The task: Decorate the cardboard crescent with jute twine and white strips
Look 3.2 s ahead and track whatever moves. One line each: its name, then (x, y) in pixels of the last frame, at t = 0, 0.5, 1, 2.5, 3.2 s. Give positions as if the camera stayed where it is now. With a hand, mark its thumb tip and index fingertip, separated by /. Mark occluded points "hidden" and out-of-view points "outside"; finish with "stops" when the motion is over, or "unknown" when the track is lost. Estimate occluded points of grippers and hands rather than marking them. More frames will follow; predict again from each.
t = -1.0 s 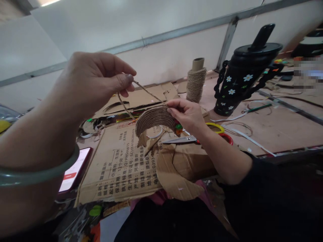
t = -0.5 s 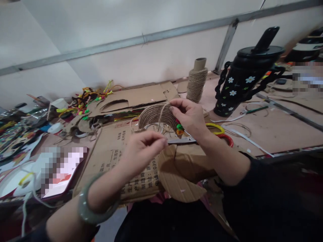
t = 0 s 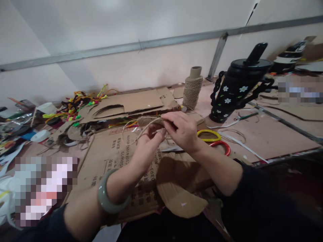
twine-covered cardboard crescent: (157, 123) (148, 119) (149, 120) (159, 125) (158, 126)
jute twine strand: (151, 124) (147, 130) (150, 128) (158, 131) (159, 132)
left hand: (166, 129)/(165, 127) (153, 126)/(154, 123) (152, 128)/(154, 128) (153, 129)/(149, 120) (156, 134)/(157, 135)
right hand: (166, 120)/(160, 118) (154, 132)/(147, 126) (161, 129)/(151, 122) (164, 127)/(166, 118) (164, 128)/(165, 120)

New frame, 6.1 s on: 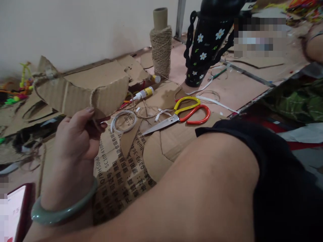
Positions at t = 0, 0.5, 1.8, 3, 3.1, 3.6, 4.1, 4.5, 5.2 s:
twine-covered cardboard crescent: (82, 101) (76, 101) (91, 102) (116, 109) (116, 109) (118, 110) (119, 109) (125, 113) (124, 113)
jute twine strand: (93, 96) (87, 98) (97, 99) (121, 107) (121, 107) (124, 108) (129, 113) (134, 117) (134, 117)
white glue bottle with yellow label: (143, 94) hidden (151, 53) (144, 84) (143, 84) (141, 85) (146, 90) (145, 97) (144, 96)
left hand: (94, 111)/(89, 114) (92, 109)/(91, 115) (102, 110)/(102, 116) (123, 114)/(122, 125) (124, 114)/(123, 122) (126, 114)/(126, 119) (133, 115)/(131, 117) (137, 118)/(137, 124) (137, 119)/(137, 126)

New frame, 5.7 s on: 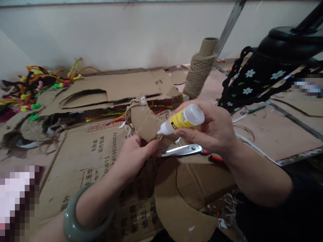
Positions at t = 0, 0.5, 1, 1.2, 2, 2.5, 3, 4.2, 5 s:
white glue bottle with yellow label: (182, 120) (183, 121) (183, 124) (183, 124) (176, 111) (178, 114) (180, 118) stops
left hand: (163, 140)/(158, 152) (163, 141)/(160, 152) (164, 141)/(161, 150) (163, 141)/(160, 150) (164, 137)/(158, 134) stops
right hand: (174, 131)/(177, 118) (174, 133)/(178, 121) (172, 132)/(178, 125) (174, 132)/(178, 127) (174, 120)/(176, 97) (175, 122)/(179, 103) (176, 124)/(182, 110) (174, 127)/(179, 110) (175, 126)/(179, 108)

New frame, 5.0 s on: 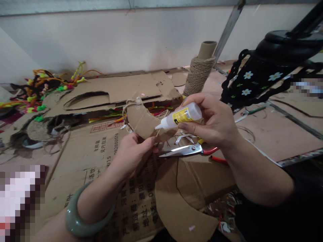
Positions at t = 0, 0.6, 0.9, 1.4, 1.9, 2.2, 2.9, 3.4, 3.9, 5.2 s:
twine-covered cardboard crescent: (149, 128) (149, 128) (149, 128) (149, 128) (150, 128) (150, 128) (144, 124) (142, 124) (128, 113) (153, 128)
jute twine strand: (157, 134) (158, 134) (158, 135) (159, 134) (159, 135) (159, 135) (152, 128) (152, 129) (135, 111) (160, 137)
white glue bottle with yellow label: (180, 117) (182, 119) (179, 120) (180, 120) (178, 121) (181, 120) (179, 113) (169, 123) (179, 113) hidden
left hand: (163, 138)/(159, 137) (164, 137)/(160, 139) (162, 138)/(160, 138) (162, 138)/(159, 140) (162, 139)/(159, 141) (164, 137)/(161, 138) (154, 133)/(153, 137) (152, 133)/(150, 144) (137, 122)/(132, 124) (163, 143)/(159, 146)
right hand: (175, 126)/(179, 109) (175, 129)/(178, 112) (174, 128)/(177, 111) (176, 132)/(182, 110) (175, 131)/(180, 109) (174, 132)/(179, 109) (179, 121)/(189, 104) (177, 126)/(167, 116) (183, 119)/(175, 110) (167, 132)/(164, 133)

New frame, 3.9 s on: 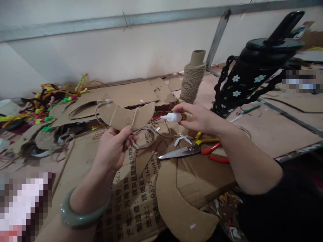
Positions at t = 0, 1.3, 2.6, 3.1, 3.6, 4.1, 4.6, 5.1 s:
twine-covered cardboard crescent: (128, 119) (151, 132) (153, 133) (154, 134) (153, 135) (152, 135) (150, 134) (136, 126)
jute twine strand: (135, 117) (159, 140) (158, 144) (159, 143) (159, 144) (157, 144) (157, 134) (142, 124)
left hand: (137, 127)/(132, 129) (161, 145)/(157, 148) (163, 146)/(161, 152) (163, 146)/(158, 151) (163, 145)/(161, 140) (161, 147)/(160, 139) (156, 141)/(154, 135) (138, 133)/(136, 128)
right hand: (179, 122)/(172, 114) (164, 134)/(162, 135) (161, 139)/(157, 120) (162, 138)/(158, 120) (160, 140)/(157, 121) (160, 141)/(156, 123) (165, 125)/(165, 108) (200, 142)/(194, 142)

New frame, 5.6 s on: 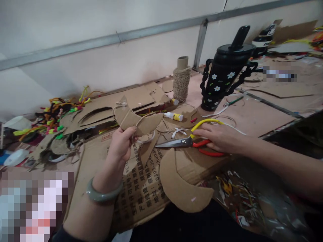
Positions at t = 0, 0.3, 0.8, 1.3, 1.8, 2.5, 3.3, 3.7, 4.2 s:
twine-covered cardboard crescent: (136, 124) (133, 121) (131, 123) (133, 123) (134, 123) (134, 124) (134, 122) (134, 123) (144, 127)
jute twine strand: (140, 120) (139, 118) (140, 119) (139, 119) (139, 120) (138, 125) (135, 125) (139, 129) (146, 129)
scissors with red and yellow handles: (189, 142) (199, 127) (183, 134) (179, 136) (178, 135) (182, 133) (175, 144) stops
left hand: (139, 128)/(134, 128) (137, 127)/(134, 127) (137, 127)/(136, 126) (140, 129)/(139, 127) (140, 130)/(138, 130) (138, 128)/(136, 126) (138, 129)/(135, 128) (142, 130)/(140, 127) (147, 132)/(146, 129)
right hand: (207, 140)/(193, 134) (204, 139)/(193, 124) (182, 148)/(179, 132) (178, 150)/(174, 133) (176, 148)/(175, 132) (177, 141)/(177, 131) (174, 132)/(169, 131) (149, 128)/(140, 125) (155, 121)/(150, 116)

